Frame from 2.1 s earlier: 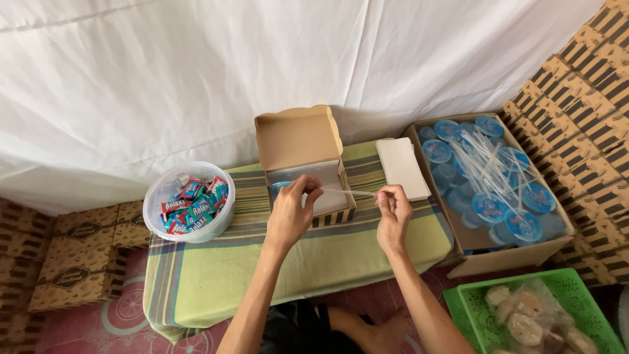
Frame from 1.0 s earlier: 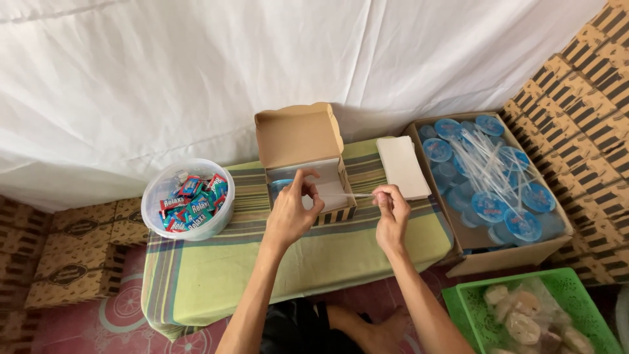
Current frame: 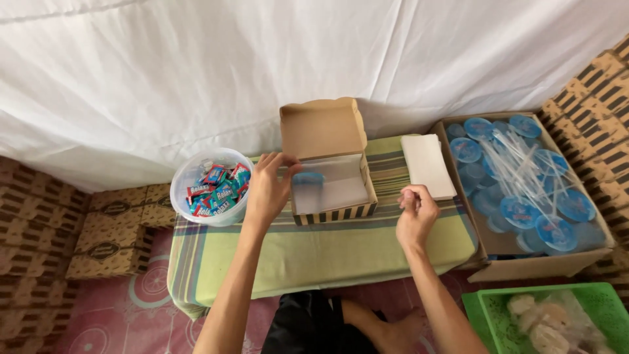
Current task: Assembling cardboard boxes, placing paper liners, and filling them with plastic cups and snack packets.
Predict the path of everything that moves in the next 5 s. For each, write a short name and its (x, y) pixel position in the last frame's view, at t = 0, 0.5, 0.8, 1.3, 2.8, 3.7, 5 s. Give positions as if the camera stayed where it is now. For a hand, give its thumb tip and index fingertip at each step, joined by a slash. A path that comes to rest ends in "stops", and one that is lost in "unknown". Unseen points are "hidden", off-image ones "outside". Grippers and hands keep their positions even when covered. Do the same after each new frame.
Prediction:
round cake in clear wrapper: hidden hidden hidden hidden (596, 343) (602, 313) (582, 299)
left hand: (302, 165)/(300, 165) (307, 166)/(301, 170) (299, 168)/(297, 175) (300, 206)/(300, 186) (292, 200)/(288, 188) stops
right hand: (408, 189)/(400, 194) (405, 193)/(398, 195) (404, 193)/(398, 196) (403, 192)/(399, 203) (602, 348)/(603, 333) (624, 332)/outside (596, 316)/(606, 285)

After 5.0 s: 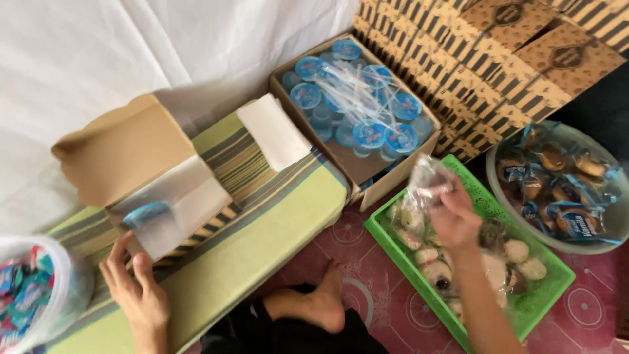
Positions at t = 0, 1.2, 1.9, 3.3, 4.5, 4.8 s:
round cake in clear wrapper: (433, 187) (270, 170) (259, 180) (258, 175) (277, 158) (275, 160)
left hand: (139, 252)/(129, 234) (142, 252)/(135, 231) (240, 181)/(232, 157) (251, 160)/(248, 161) (262, 186)/(239, 123) (257, 191)/(243, 133)
right hand: (445, 196)/(443, 167) (263, 192)/(278, 158) (260, 197)/(269, 165) (277, 185)/(280, 163) (279, 177)/(286, 157) (280, 178)/(289, 162)

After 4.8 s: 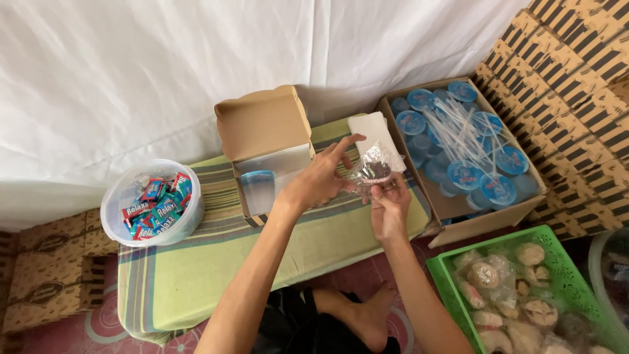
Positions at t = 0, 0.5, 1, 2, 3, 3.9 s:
round cake in clear wrapper: (375, 169) (378, 167) (372, 157) (311, 185) stops
left hand: (352, 190)/(360, 136) (255, 191)/(259, 180) (254, 198)/(252, 191) (263, 199)/(265, 197) (277, 203)/(279, 190) (277, 204)/(277, 194)
right hand: (371, 187)/(384, 176) (365, 185)/(382, 164) (336, 182)/(366, 150) (289, 187)/(292, 185) (299, 173)/(290, 180) (303, 190)/(292, 182)

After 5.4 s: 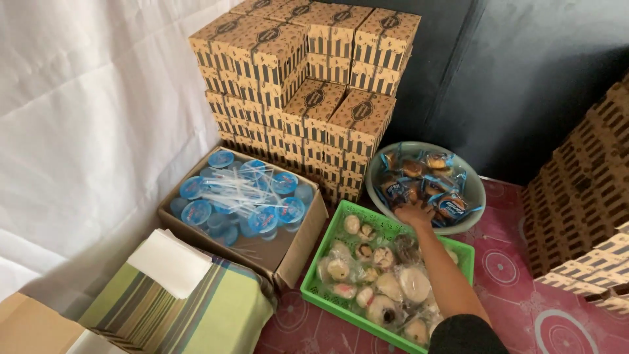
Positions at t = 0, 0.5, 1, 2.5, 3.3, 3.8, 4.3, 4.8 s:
blue Susu Vanila snack packet: (405, 197) (404, 193) (382, 195) (182, 335) (186, 331) (185, 330) (181, 342) (202, 323)
right hand: (395, 206)/(401, 202) (394, 210)/(407, 199) (379, 197)/(391, 183) (195, 321)/(170, 318) (182, 350)/(160, 330) (187, 353)/(162, 335) (189, 350)/(159, 338) (224, 291)/(227, 288)

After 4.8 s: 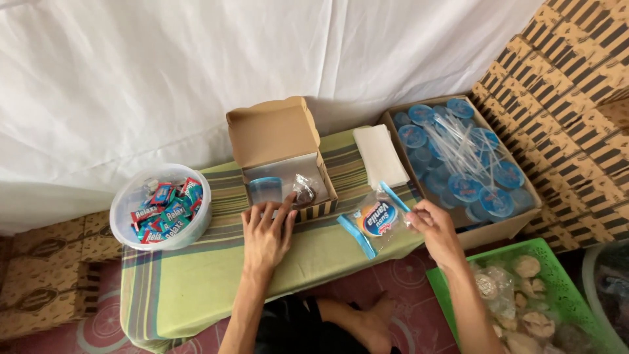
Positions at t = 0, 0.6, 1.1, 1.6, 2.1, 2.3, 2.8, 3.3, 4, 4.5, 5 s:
blue Susu Vanila snack packet: (374, 218) (379, 184) (291, 175) (300, 177) (294, 181) (294, 180) (295, 179) (296, 178) (295, 178) (293, 170) (293, 177)
left hand: (295, 210)/(296, 193) (297, 212)/(295, 191) (297, 210)/(292, 191) (296, 210)/(293, 194) (294, 209)/(293, 195) (293, 207)/(290, 192) (294, 207)/(290, 188) (291, 207)/(289, 197) (290, 205)/(287, 197) stops
right hand: (407, 214)/(409, 214) (392, 185)/(418, 171) (309, 159)/(284, 159) (315, 171)/(287, 167) (291, 171)/(280, 178) (291, 168)/(272, 162) (307, 166)/(295, 156) (302, 164)/(299, 167) (306, 164)/(298, 167) (284, 184)/(277, 175) (315, 191)/(305, 170)

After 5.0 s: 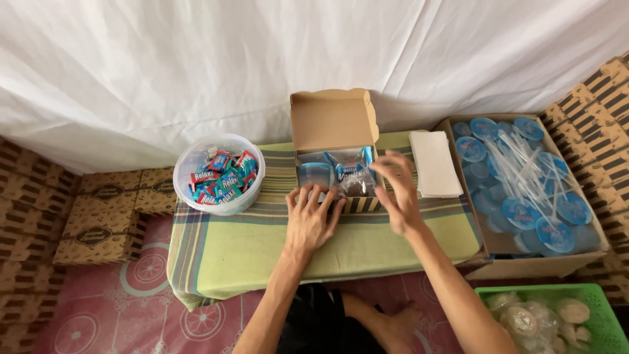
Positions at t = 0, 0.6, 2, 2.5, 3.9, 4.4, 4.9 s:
small Relaxa candy packet: hidden hidden hidden (202, 161) (314, 170) (330, 167) (345, 164)
left hand: (344, 199)/(336, 190) (342, 201)/(336, 190) (208, 173)/(220, 149) (205, 169)/(206, 160) (319, 179)/(322, 172) (343, 167)/(341, 167) (349, 170)/(344, 168)
right hand: (372, 188)/(363, 166) (362, 213)/(354, 181) (358, 207)/(358, 184) stops

